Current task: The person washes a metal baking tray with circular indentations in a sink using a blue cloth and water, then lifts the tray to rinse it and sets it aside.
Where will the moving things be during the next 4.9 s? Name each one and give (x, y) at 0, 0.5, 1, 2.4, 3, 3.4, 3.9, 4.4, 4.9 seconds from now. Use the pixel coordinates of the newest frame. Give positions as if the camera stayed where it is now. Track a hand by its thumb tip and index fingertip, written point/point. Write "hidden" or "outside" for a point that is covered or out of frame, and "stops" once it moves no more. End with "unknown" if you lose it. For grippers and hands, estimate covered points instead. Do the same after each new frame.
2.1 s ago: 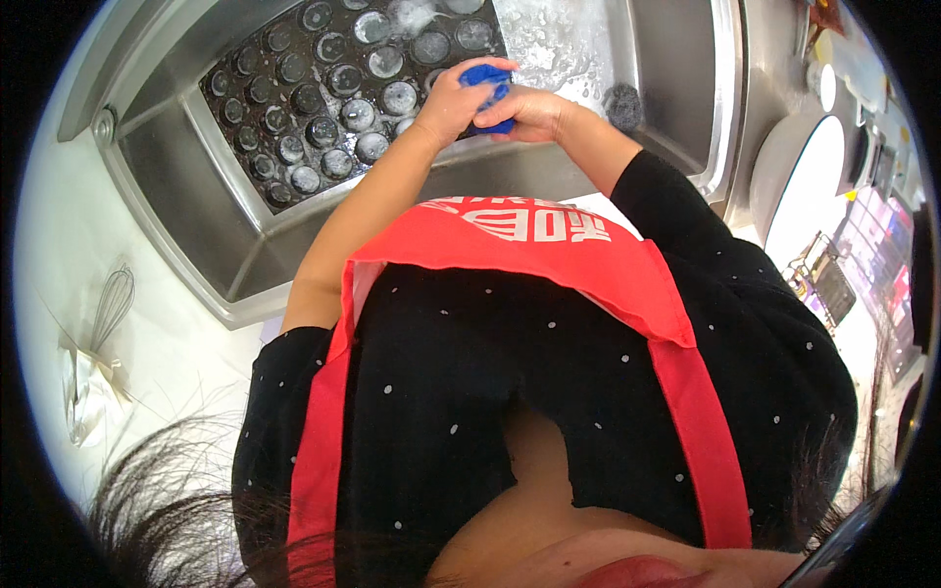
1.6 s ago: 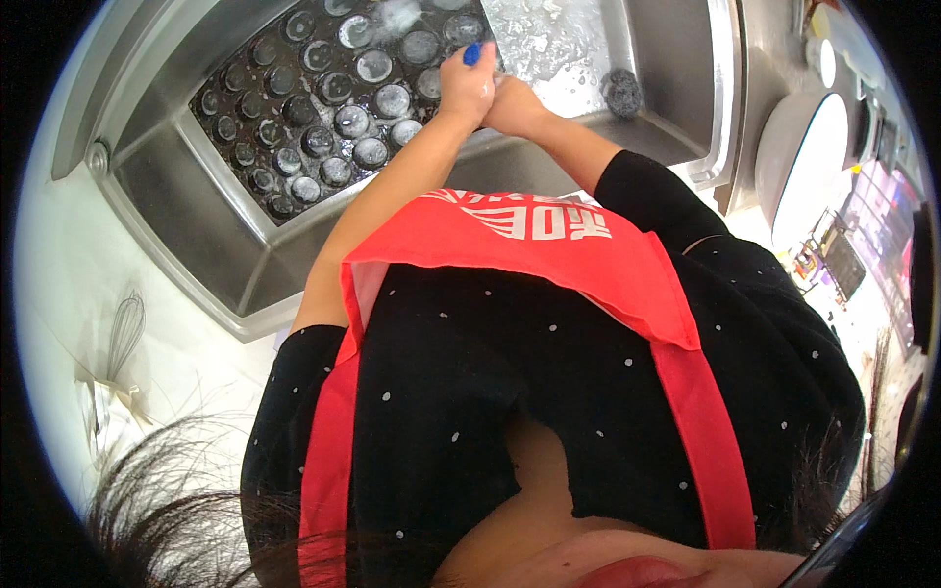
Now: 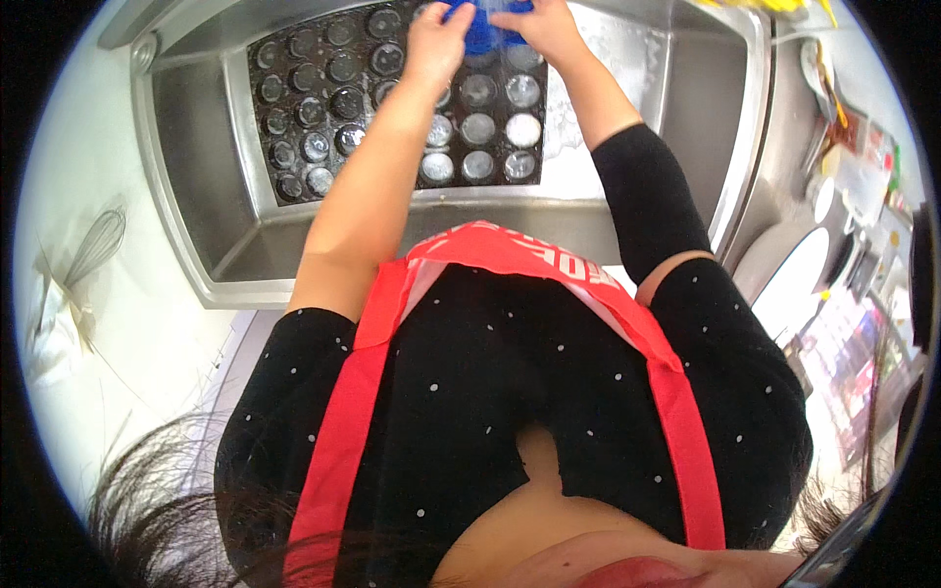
blue cloth: (485, 25) (478, 35) (487, 31) (296, 157) (346, 155) (393, 104) (410, 60) (437, 47) (423, 66)
dark metal baking tray with round cups: (394, 97) (394, 97) (394, 97) (409, 90) (465, 91) (479, 78) stops
left hand: (478, 11)/(474, 12) (452, 4)/(497, 20) (463, 20)/(472, 10) (284, 143)/(278, 139) (333, 144)/(336, 133) (371, 81)/(380, 69) (389, 45)/(399, 38) (390, 55)/(401, 51) (400, 55)/(415, 39)
right hand: (492, 17)/outside (486, 31)/(496, 37) (494, 16)/(502, 12) (565, 14)/(565, 22) (604, 87)/(619, 102) (444, 62)/(444, 70) (404, 74)/(426, 48) (393, 66)/(397, 70) (429, 28)/(415, 38)

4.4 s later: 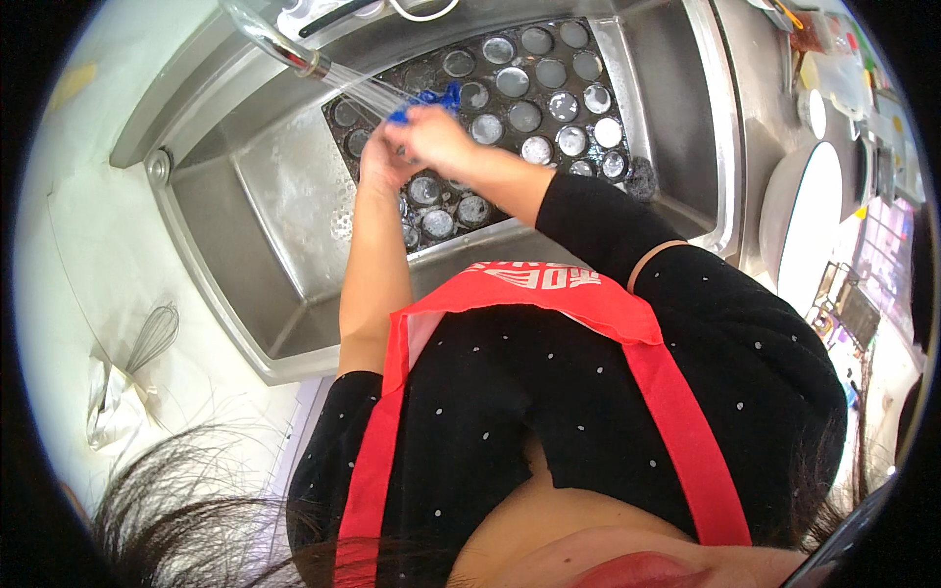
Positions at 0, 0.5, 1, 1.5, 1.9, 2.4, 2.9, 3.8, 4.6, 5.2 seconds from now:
blue cloth: (428, 103) (421, 122) (455, 149) (617, 127) (648, 127) (599, 133) (523, 187) (389, 118) (368, 118) (380, 123)
left hand: (391, 121)/(400, 116) (399, 118)/(407, 101) (443, 119)/(446, 120) (638, 113)/(628, 102) (665, 84)/(658, 73) (602, 110)/(588, 94) (531, 163)/(540, 157) (347, 116)/(363, 119) (351, 120)/(340, 125) (339, 105)/(365, 89)
right hand: (395, 127)/(400, 130) (415, 87)/(407, 100) (454, 142)/(456, 145) (593, 134)/(590, 125) (627, 118)/(626, 112) (594, 145)/(600, 121) (507, 206)/(489, 187) (381, 95)/(385, 102) (353, 148)/(355, 130) (368, 95)/(373, 95)

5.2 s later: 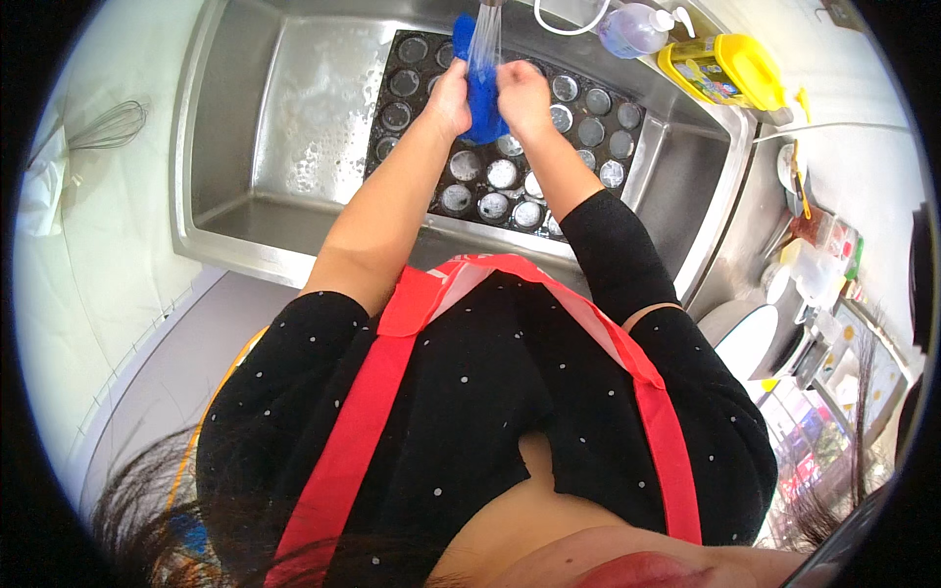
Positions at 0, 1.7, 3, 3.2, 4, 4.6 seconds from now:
blue cloth: (482, 96) (461, 172) (410, 164) (433, 149) (487, 102) (472, 104)
left hand: (461, 55)/(491, 60) (448, 124)/(462, 129) (403, 127)/(409, 146) (397, 122)/(414, 126) (476, 87)/(465, 83) (474, 90)/(469, 80)
right hand: (497, 67)/(498, 70) (449, 151)/(456, 147) (396, 190)/(408, 174) (437, 172)/(443, 142) (490, 80)/(492, 74) (491, 103)/(511, 75)

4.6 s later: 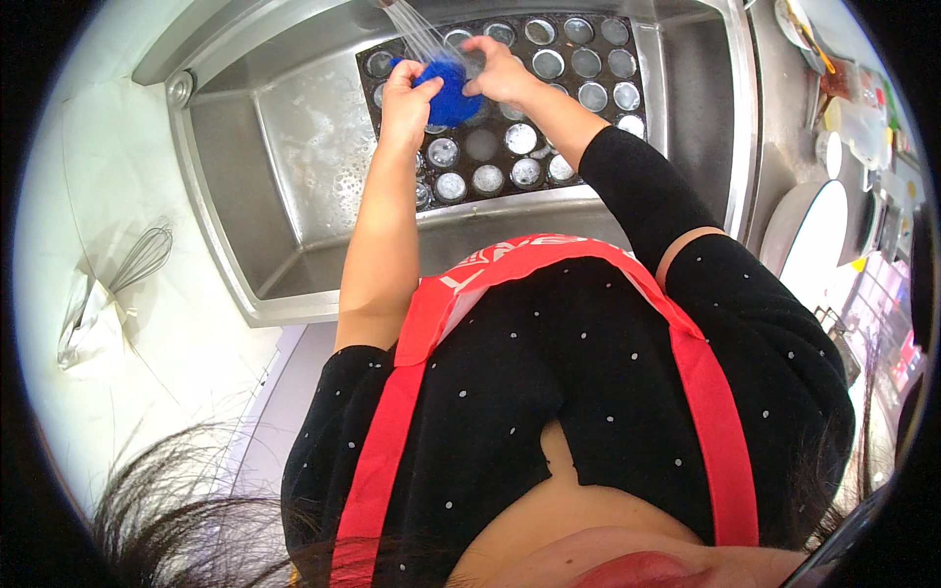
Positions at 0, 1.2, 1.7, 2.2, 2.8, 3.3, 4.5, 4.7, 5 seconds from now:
blue cloth: (447, 93) (446, 126) (455, 178) (614, 160) (519, 147) (511, 183) (640, 142) (687, 162) (680, 184)
left hand: (440, 80)/(431, 73) (406, 92)/(435, 94) (445, 163)/(433, 126) (598, 134)/(595, 134) (494, 120)/(490, 124) (503, 173)/(508, 116) (563, 117)/(548, 109) (605, 111)/(595, 108) (598, 105)/(607, 123)
right hand: (465, 82)/(470, 48) (420, 106)/(440, 100) (446, 196)/(424, 192) (543, 184)/(545, 167) (485, 178)/(486, 174) (471, 216)/(470, 208) (587, 123)/(602, 120) (641, 107)/(599, 114) (631, 130)/(614, 128)

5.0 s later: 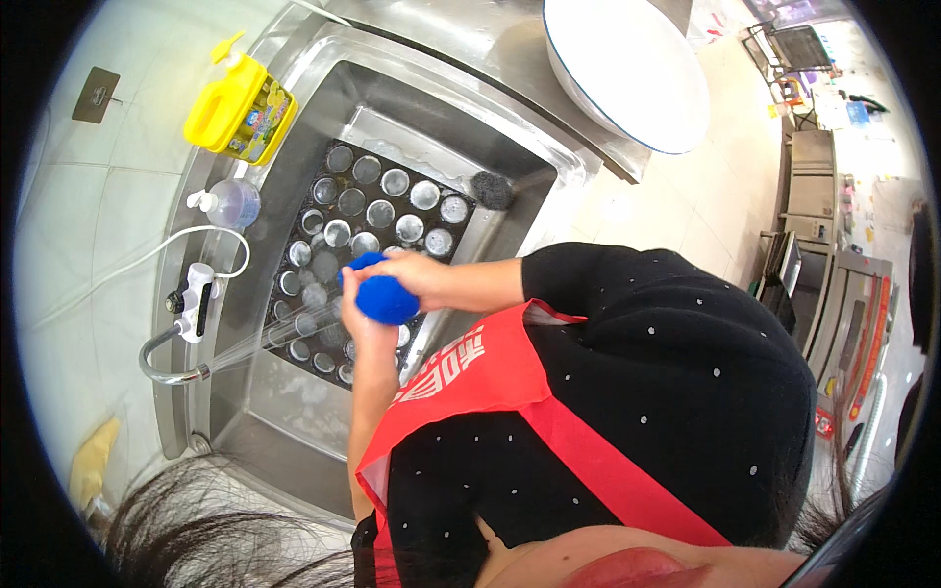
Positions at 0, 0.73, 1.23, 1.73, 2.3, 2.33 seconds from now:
blue cloth: (384, 293) (398, 8) (489, 23) (359, 45) (405, 65) (405, 65)
left hand: (341, 272)/(364, 265) (381, 351)/(384, 353) (376, 345)/(379, 347) (383, 338)/(386, 338) (407, 396)/(409, 397) (409, 399)/(410, 400)
right hand: (363, 266)/(362, 271) (387, 37)/(412, 1) (481, 24)/(504, 14) (393, 49)/(388, 25) (373, 68)/(372, 48) (346, 87)/(344, 68)

